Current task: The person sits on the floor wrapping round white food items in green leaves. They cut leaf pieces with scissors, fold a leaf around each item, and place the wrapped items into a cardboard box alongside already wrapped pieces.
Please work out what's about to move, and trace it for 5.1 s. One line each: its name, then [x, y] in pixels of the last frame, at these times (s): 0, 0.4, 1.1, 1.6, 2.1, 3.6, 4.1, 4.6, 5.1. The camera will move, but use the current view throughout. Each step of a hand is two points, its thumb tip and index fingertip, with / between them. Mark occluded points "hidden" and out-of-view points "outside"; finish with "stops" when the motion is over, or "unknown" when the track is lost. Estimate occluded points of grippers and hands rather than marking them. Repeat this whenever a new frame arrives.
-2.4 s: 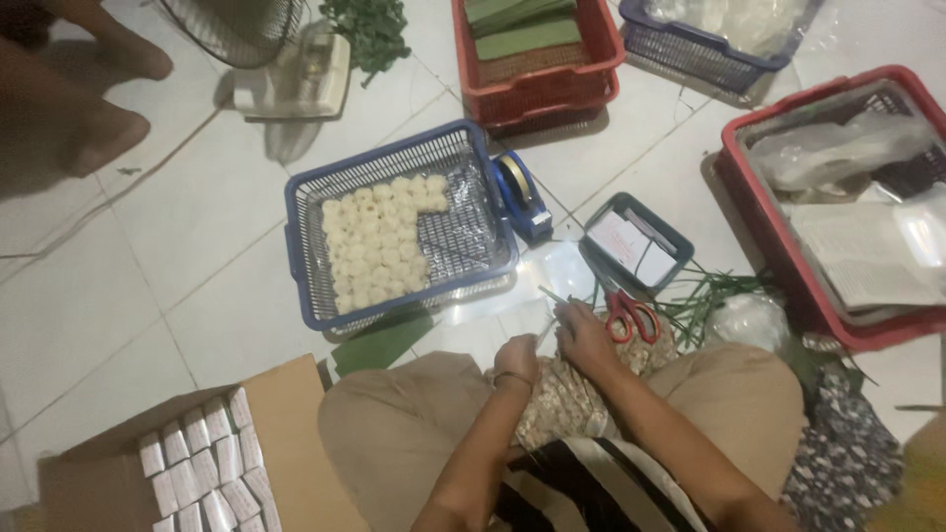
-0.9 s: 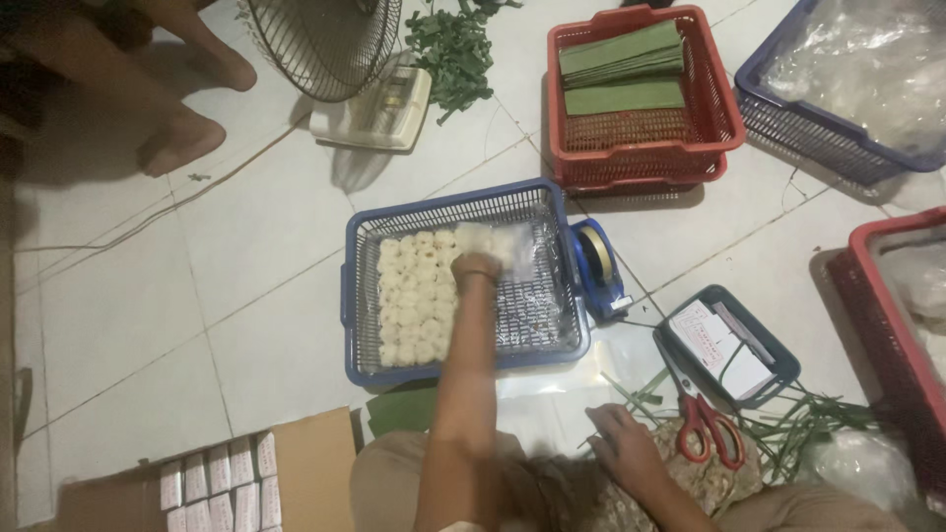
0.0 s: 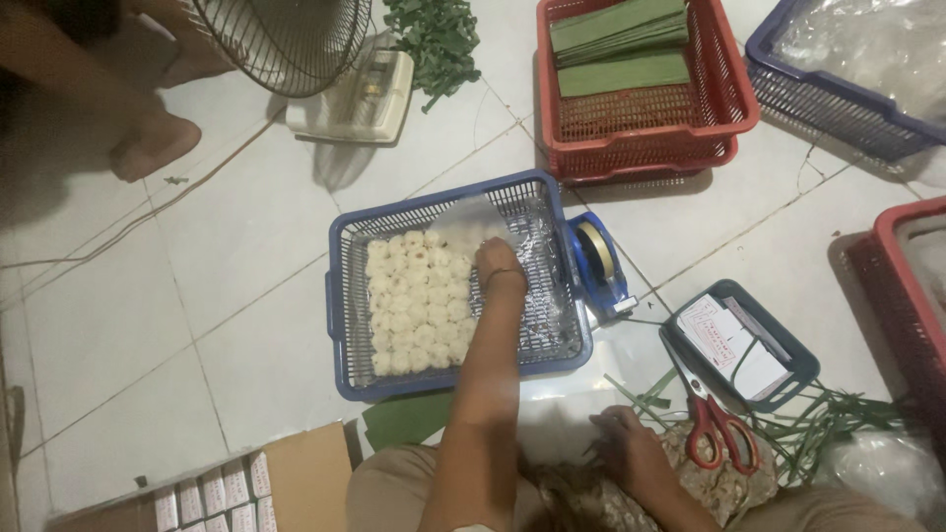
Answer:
round white food ball: hidden hidden [598, 427] outside outside [596, 508] [580, 512] outside outside
translucent plastic sheet: [476, 226] [473, 234] [574, 411] outside outside [579, 491] [561, 498] outside outside
green leaf piece: [405, 421] [405, 421] [405, 421] [405, 421] [405, 421] [437, 416] [427, 417] [408, 466] outside
left hand: [503, 253]/[499, 246] [515, 257]/[491, 238] [573, 423]/[567, 403] outside outside [387, 467]/[383, 450] [373, 468]/[372, 437] [372, 529]/[378, 503] outside
right hand: [599, 448]/[593, 418] [601, 441]/[596, 416] [607, 485]/[629, 432] outside outside [592, 523]/[587, 482] [575, 526]/[568, 489] outside/[624, 522] outside

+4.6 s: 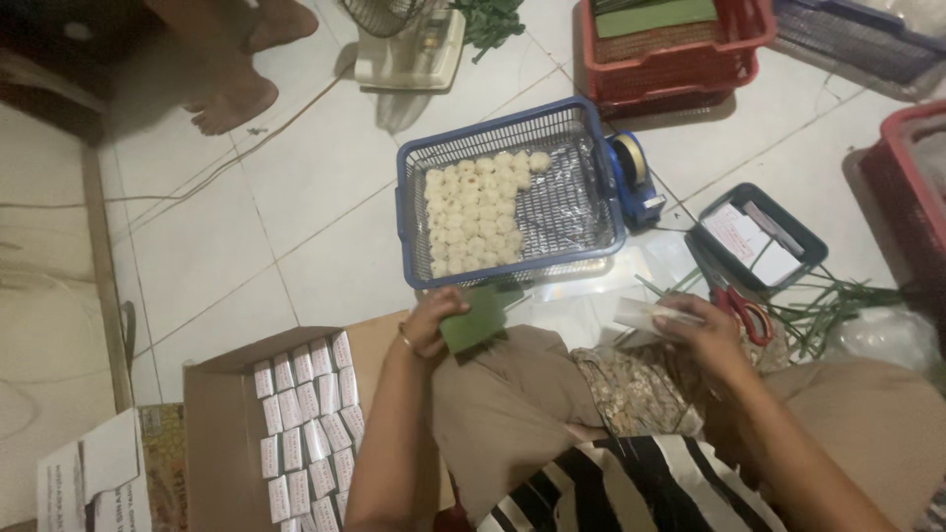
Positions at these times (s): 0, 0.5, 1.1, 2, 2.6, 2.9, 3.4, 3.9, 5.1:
round white food ball: [661, 316] [615, 343] hidden hidden hidden hidden hidden hidden hidden
translucent plastic sheet: [645, 316] [606, 350] hidden hidden hidden hidden hidden hidden hidden
green leaf piece: [473, 319] [554, 357] [608, 316] [591, 325] [593, 325] [539, 310] [631, 367] [621, 377] [618, 325]
left hand: [464, 306]/[466, 295] [570, 318]/[622, 316] [629, 345]/[617, 310] [603, 345]/[591, 312] [618, 352]/[598, 318] [547, 331]/[538, 318] [645, 374]/[645, 355] [649, 396]/[646, 342] [630, 354]/[613, 305]
right hand: [659, 321]/[655, 307] [625, 355]/[626, 330] [643, 343]/[645, 316] [659, 356]/[652, 352] [640, 364]/[640, 365] [755, 348]/[760, 347] [737, 362]/[726, 351] [679, 391]/[689, 377] [635, 364]/[641, 326]

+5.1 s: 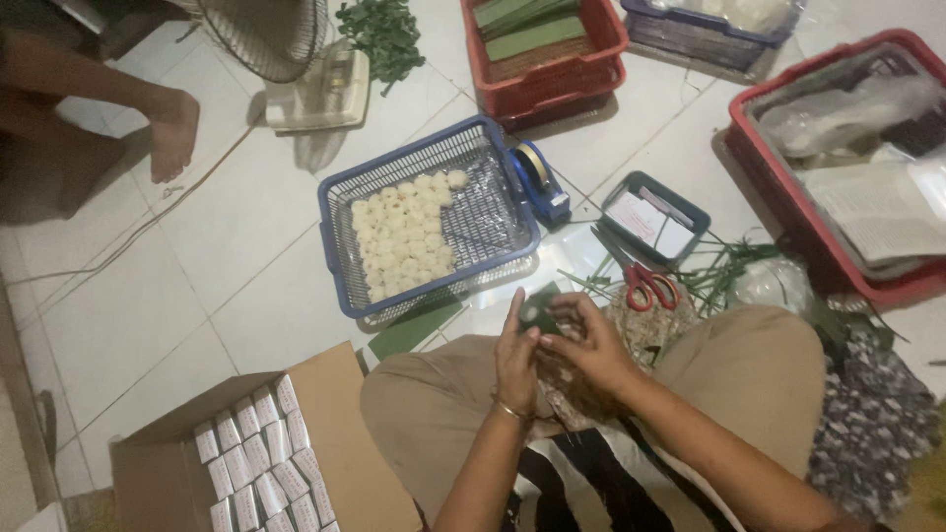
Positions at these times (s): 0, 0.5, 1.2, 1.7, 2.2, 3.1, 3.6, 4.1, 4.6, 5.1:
green leaf piece: [541, 312] [541, 313] [568, 301] [581, 288] [518, 318] [517, 330] [535, 320] [531, 319] [513, 313] [490, 342]
clear glossy plastic wrapper: hidden hidden [502, 274] [447, 314] [513, 317] [517, 330] [535, 320] [531, 319] [513, 313] [490, 342]
left hand: [539, 329]/[520, 289] [540, 305]/[523, 296] [474, 266]/[473, 268] [431, 314]/[423, 311] [503, 325]/[493, 306] [520, 322]/[511, 311] [541, 307]/[527, 290] [533, 305]/[514, 286] [523, 305]/[504, 283] [498, 331]/[467, 303]
right hand: [543, 338]/[545, 303] [549, 319]/[556, 307] [567, 295]/[565, 276] [588, 282]/[594, 280] [534, 319]/[536, 309] [606, 237]/[604, 225] [633, 210]/[644, 205] [633, 209]/[642, 197] [653, 212]/[656, 210] [625, 209]/[621, 207]

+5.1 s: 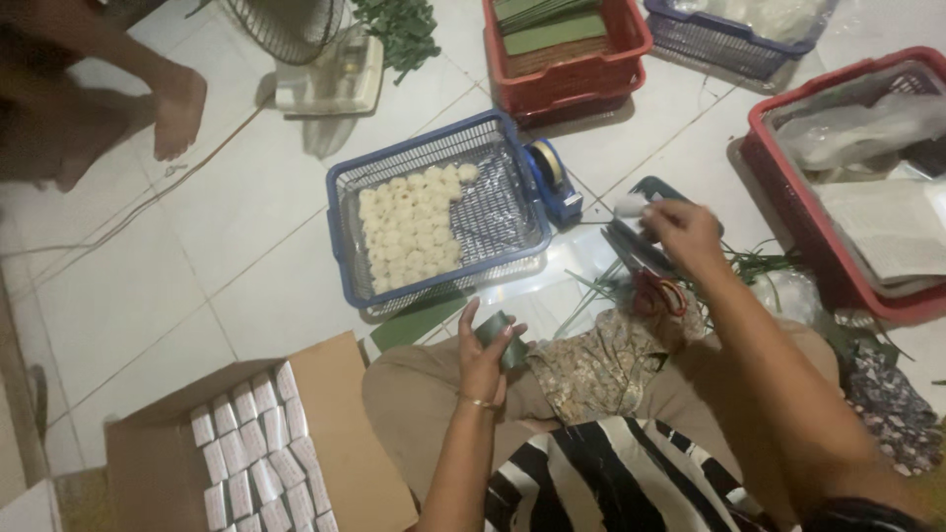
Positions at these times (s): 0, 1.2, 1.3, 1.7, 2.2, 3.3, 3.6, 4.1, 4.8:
green leaf piece: [501, 341] [504, 342] [505, 343] [483, 338] [520, 318] [544, 225] [541, 239] [560, 303] [490, 372]
clear glossy plastic wrapper: [501, 341] [510, 346] [511, 347] [488, 336] [520, 318] [544, 225] [541, 239] [560, 303] [489, 369]
white paper label with red print: [633, 207] [522, 346] [523, 348] [496, 331] hidden hidden hidden hidden [496, 354]
left hand: [510, 331]/[479, 300] [530, 344]/[495, 300] [530, 345]/[498, 302] [503, 323]/[479, 307] [509, 318]/[503, 303] [537, 240]/[529, 229] [539, 263]/[533, 255] [547, 314]/[541, 303] [490, 395]/[470, 368]
right hand: [646, 214]/[642, 211] [530, 337]/[527, 317] [531, 337]/[524, 314] [512, 362]/[509, 318] [530, 315]/[526, 273] [577, 182]/[578, 182] [586, 211]/[583, 214] [571, 316]/[587, 293] [502, 393]/[483, 343]

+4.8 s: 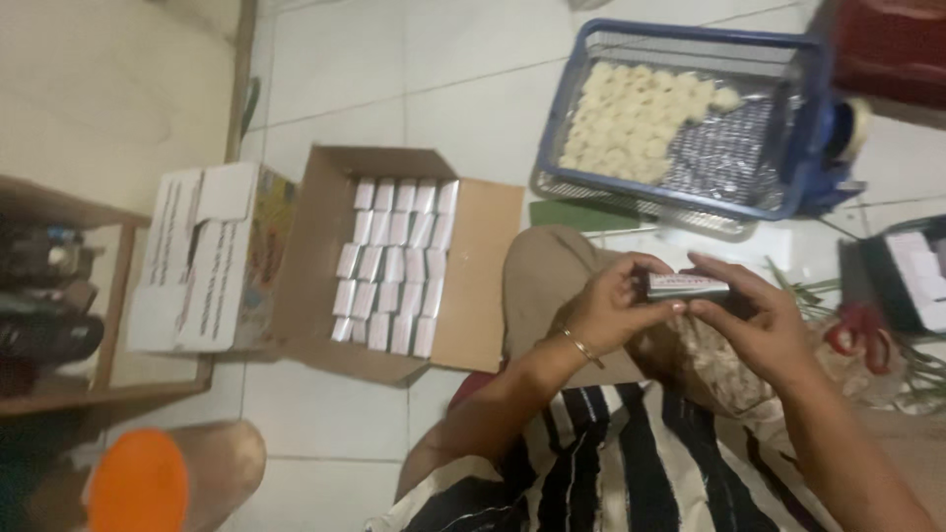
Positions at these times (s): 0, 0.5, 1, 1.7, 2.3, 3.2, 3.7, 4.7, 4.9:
round white food ball: [726, 100] [726, 100] [726, 100] [726, 100] [726, 100] [726, 100] [726, 100] [739, 82] [741, 101]
green leaf piece: [687, 290] [362, 302] [360, 301] hidden hidden hidden hidden hidden hidden
clear glossy plastic wrapper: [687, 287] [361, 301] [359, 301] hidden hidden hidden hidden hidden hidden
white paper label with red print: [686, 281] [359, 300] [357, 301] hidden hidden hidden hidden hidden hidden
translucent plastic sheet: hidden hidden hidden hidden [772, 274] [745, 270] [682, 11] [744, 42] [742, 48]
left hand: [675, 310]/[666, 275] [372, 309]/[347, 299] [365, 321]/[336, 310] [526, 228]/[523, 223] [755, 312]/[765, 306] [740, 262]/[730, 264] [700, 22]/[696, 9] [767, 69]/[757, 51] [767, 88]/[769, 57]
right hand: [687, 316]/[695, 261] [711, 281]/[733, 235] [699, 276]/[716, 239] [815, 305]/[819, 312] [805, 287]/[808, 262] [762, 283]/[767, 258] [755, 275]/[761, 250] [755, 261]/[758, 246] [755, 267]/[757, 254]

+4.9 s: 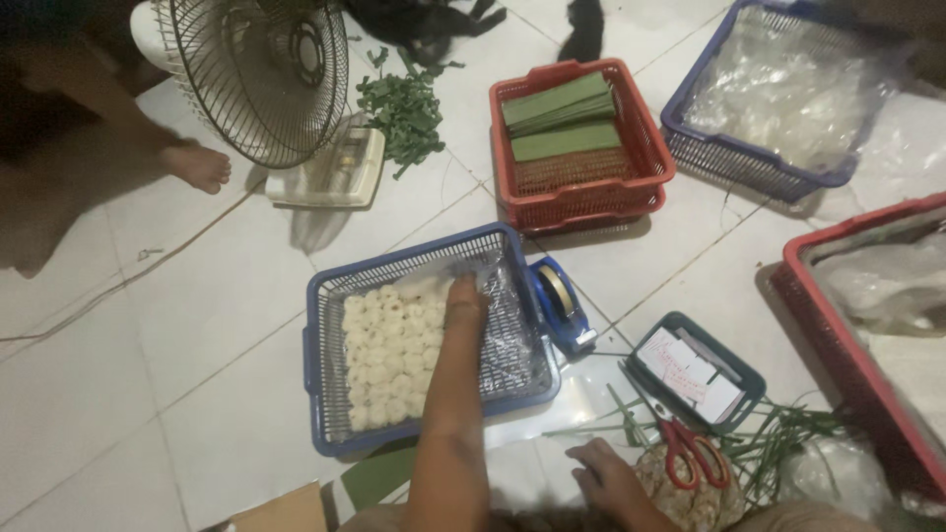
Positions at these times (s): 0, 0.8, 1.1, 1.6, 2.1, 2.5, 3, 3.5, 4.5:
round white food ball: [479, 302] [524, 402] [558, 474] [536, 530] outside outside outside outside [553, 518]
translucent plastic sheet: [446, 276] [521, 402] outside outside outside outside outside outside [512, 529]
green leaf piece: [378, 474] [378, 474] [378, 474] [378, 474] [378, 474] [378, 474] [378, 474] [378, 474] [400, 473]
left hand: [489, 293]/[476, 267] [511, 415]/[507, 395] outside/[511, 531] outside outside outside outside outside [337, 499]/[335, 479]
right hand: [577, 472]/[571, 453] [581, 474]/[589, 431] outside/[570, 484] outside outside outside outside outside outside/[530, 529]

